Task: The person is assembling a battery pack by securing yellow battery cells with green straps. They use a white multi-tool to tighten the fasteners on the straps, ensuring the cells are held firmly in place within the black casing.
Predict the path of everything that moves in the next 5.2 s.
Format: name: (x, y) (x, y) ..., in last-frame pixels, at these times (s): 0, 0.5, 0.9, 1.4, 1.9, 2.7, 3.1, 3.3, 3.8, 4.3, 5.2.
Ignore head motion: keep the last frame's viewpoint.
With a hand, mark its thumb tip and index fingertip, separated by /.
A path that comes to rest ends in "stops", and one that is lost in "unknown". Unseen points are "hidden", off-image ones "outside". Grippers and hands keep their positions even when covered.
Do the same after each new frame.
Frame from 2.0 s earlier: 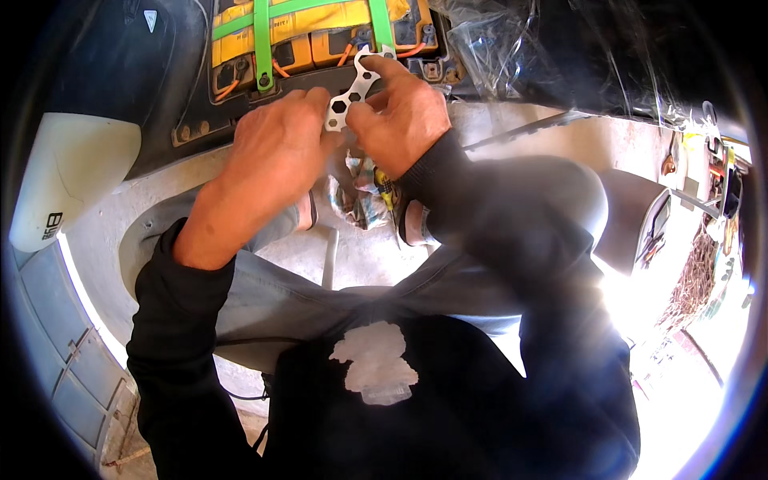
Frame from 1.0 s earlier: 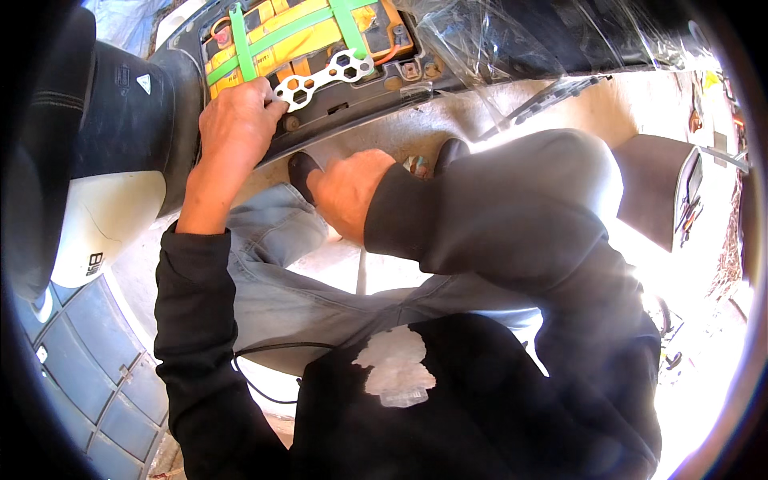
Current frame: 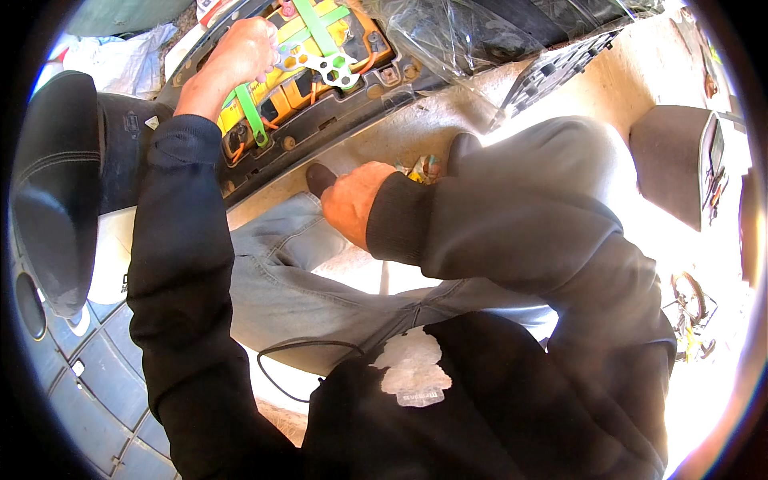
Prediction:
flat silver multi-hole wrench: (313, 62) (324, 51) (332, 51) (338, 49) (301, 62) (319, 113) (322, 113) (322, 116) (317, 121) (304, 100) (293, 93)
left hand: (270, 52)/(268, 51) (298, 27)/(287, 30) (317, 16)/(302, 19) (341, 10)/(312, 20) (280, 35)/(278, 49) (289, 139)/(295, 143) (303, 146)/(298, 138) (308, 150)/(301, 134) (313, 154)/(302, 127) (295, 134)/(290, 102) (274, 123)/(278, 92)
right hand: (343, 217)/(349, 215) (349, 217)/(355, 215) (351, 218)/(354, 215) (356, 218)/(358, 217) (352, 206)/(355, 205) (303, 155)/(329, 177) (313, 149)/(320, 160) (316, 137)/(317, 160) (308, 140)/(316, 169) (309, 197)/(332, 198) (330, 212)/(342, 201)

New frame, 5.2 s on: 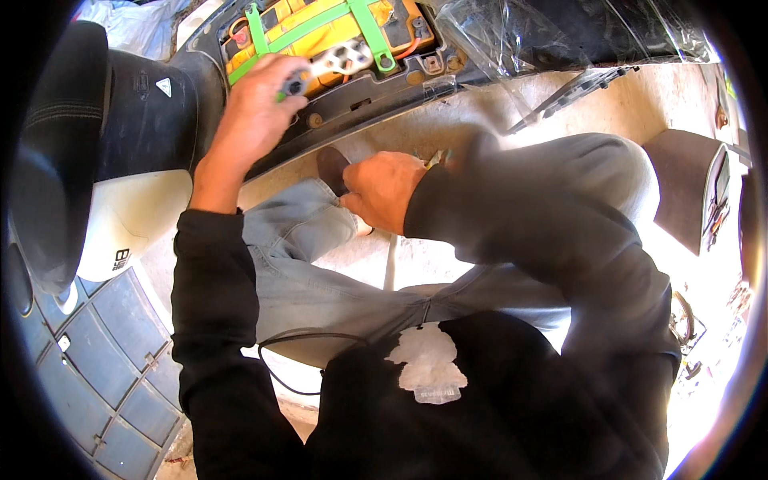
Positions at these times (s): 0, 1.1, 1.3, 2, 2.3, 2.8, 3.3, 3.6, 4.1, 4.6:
flat silver multi-hole wrench: (320, 68) (270, 48) (270, 41) (343, 66) (343, 69) (349, 65) (346, 64) (345, 66) (342, 65) (343, 58)
left hand: (296, 98)/(306, 66) (265, 87)/(255, 55) (263, 86)/(254, 54) (319, 97)/(325, 67) (315, 100)/(326, 65) (316, 90)/(332, 58) (318, 98)/(330, 60) (321, 100)/(332, 66) (311, 91)/(327, 59) (310, 77)/(330, 50)
right hand: (349, 198)/(362, 188) (376, 57)/(374, 38) (375, 55)/(375, 38) (380, 205)/(385, 197) (381, 204)/(385, 197) (382, 203)/(386, 199) (382, 203)/(386, 200) (382, 203)/(386, 199) (378, 205)/(382, 200) (375, 210)/(377, 203)

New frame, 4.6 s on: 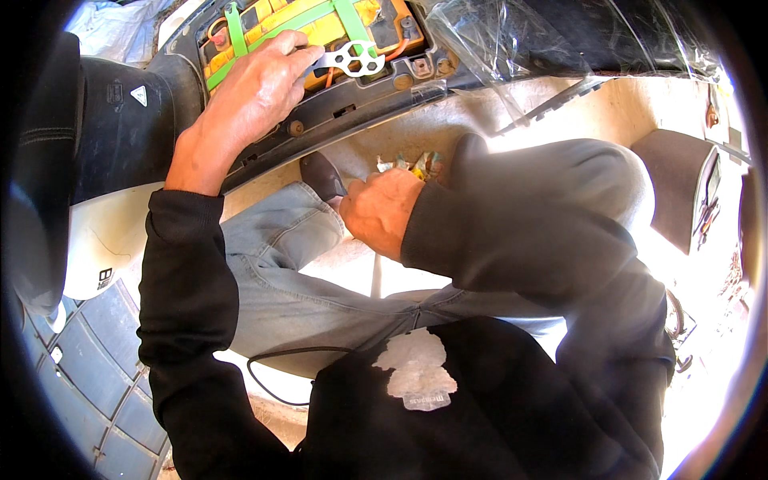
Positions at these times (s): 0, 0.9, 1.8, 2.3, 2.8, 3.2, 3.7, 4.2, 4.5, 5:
flat silver multi-hole wrench: (329, 59) (326, 65) (331, 62) (335, 75) (331, 69) (333, 64) (336, 54) (335, 55) (334, 60) (313, 53)
left hand: (294, 79)/(316, 51) (293, 84)/(312, 56) (311, 74)/(317, 53) (322, 87)/(325, 72) (315, 78)/(314, 61) (309, 77)/(305, 57) (301, 67)/(310, 49) (308, 65)/(309, 52) (310, 76)/(306, 61) (306, 93)/(285, 90)
right hand: (363, 219)/(365, 212) (365, 209)/(369, 205) (402, 62)/(412, 48) (398, 62)/(404, 50) (386, 62)/(386, 48) (390, 63)/(389, 52) (393, 64)/(391, 54) (396, 62)/(392, 56) (399, 57)/(391, 46) (372, 59)/(380, 42)

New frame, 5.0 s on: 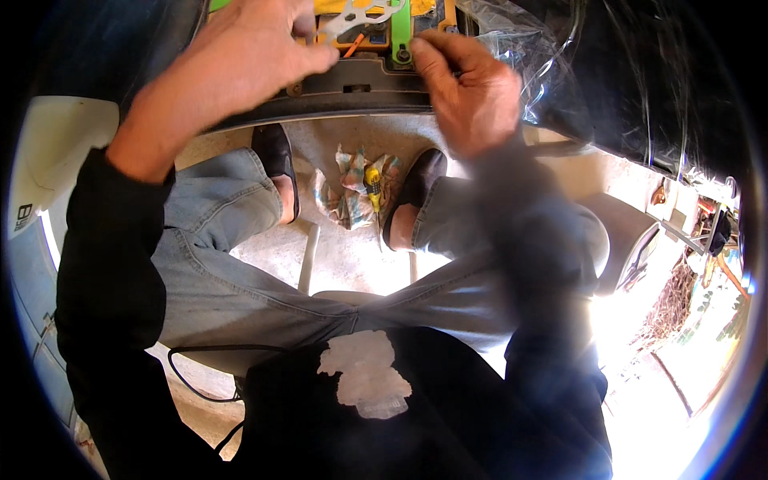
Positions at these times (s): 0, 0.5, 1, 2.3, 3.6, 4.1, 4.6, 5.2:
flat silver multi-hole wrench: (354, 16) (389, 117) (394, 104) (392, 100) (347, 53) (343, 30) (346, 23) (337, 29)
left hand: (326, 53)/(301, 41) (375, 123)/(349, 117) (373, 100)/(365, 84) (389, 164)/(364, 163) (290, 72)/(269, 73) (295, 25)/(282, 29) (311, 0)/(288, 7) (305, 44)/(283, 10)
right hand: (415, 50)/(423, 36) (396, 95)/(376, 125) (395, 103)/(382, 134) (396, 95)/(379, 130) (315, 156)/(343, 160) (321, 204)/(321, 203) (304, 226)/(303, 223) (300, 220)/(301, 218)

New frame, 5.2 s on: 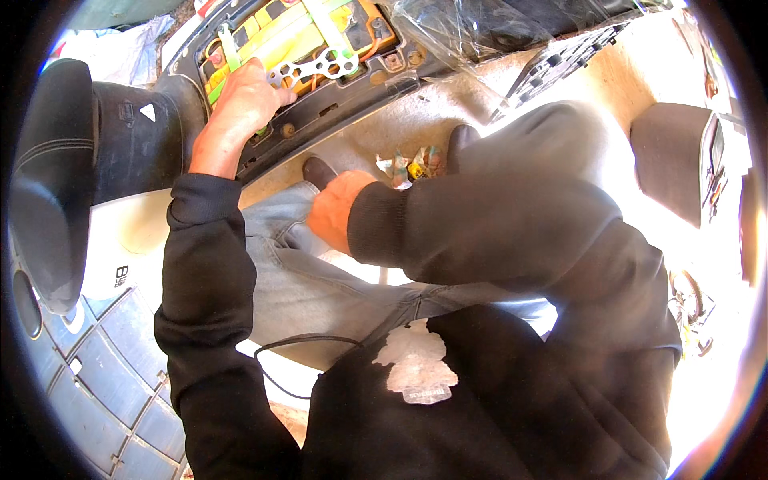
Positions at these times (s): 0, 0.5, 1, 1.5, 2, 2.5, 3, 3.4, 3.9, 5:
flat silver multi-hole wrench: (308, 68) (314, 62) (311, 57) (315, 60) (314, 60) (314, 53) (322, 48) (332, 36) (334, 40) (339, 42)
left hand: (289, 93)/(262, 76) (291, 85)/(272, 65) (285, 70)/(272, 49) (288, 56)/(283, 49) (294, 80)/(284, 43) (292, 66)/(277, 38) (299, 47)/(300, 14) (311, 32)/outside (312, 18)/(309, 5) (346, 7)/(323, 1)

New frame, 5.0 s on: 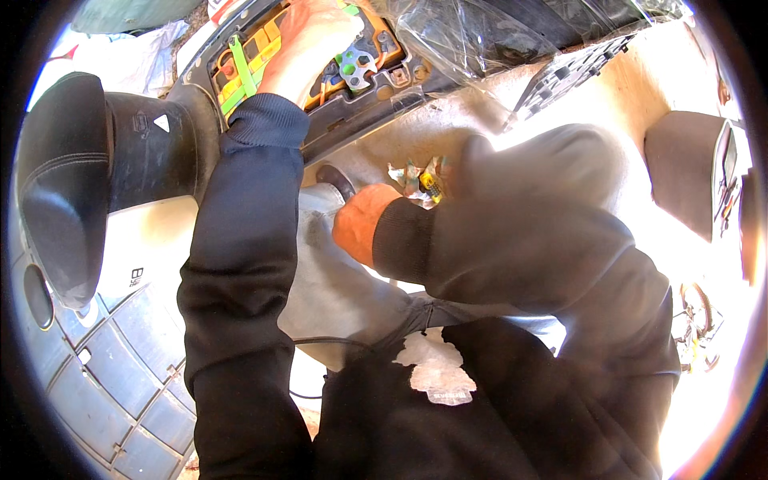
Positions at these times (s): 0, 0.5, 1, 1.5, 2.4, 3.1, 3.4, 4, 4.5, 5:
flat silver multi-hole wrench: (348, 54) (348, 52) (346, 53) (358, 54) (352, 46) (362, 41) (362, 41) (354, 57) (347, 129) (343, 116)
left hand: (353, 19)/(331, 13) (345, 14)/(332, 21) (351, 23)/(335, 20) (353, 27)/(337, 22) (320, 25)/(314, 35) (312, 21)/(308, 6) (336, 18)/(336, 14) (325, 20)/(329, 35) (321, 145)/(317, 170) (329, 142)/(337, 158)
right hand: (357, 240)/(359, 237) (358, 240)/(360, 237) (358, 241)/(358, 237) (359, 239)/(363, 235) (365, 69)/(378, 65) (389, 63)/(400, 66) (386, 73)/(392, 69) (366, 72)/(378, 80) (374, 70)/(380, 71) (368, 53)/(381, 47)

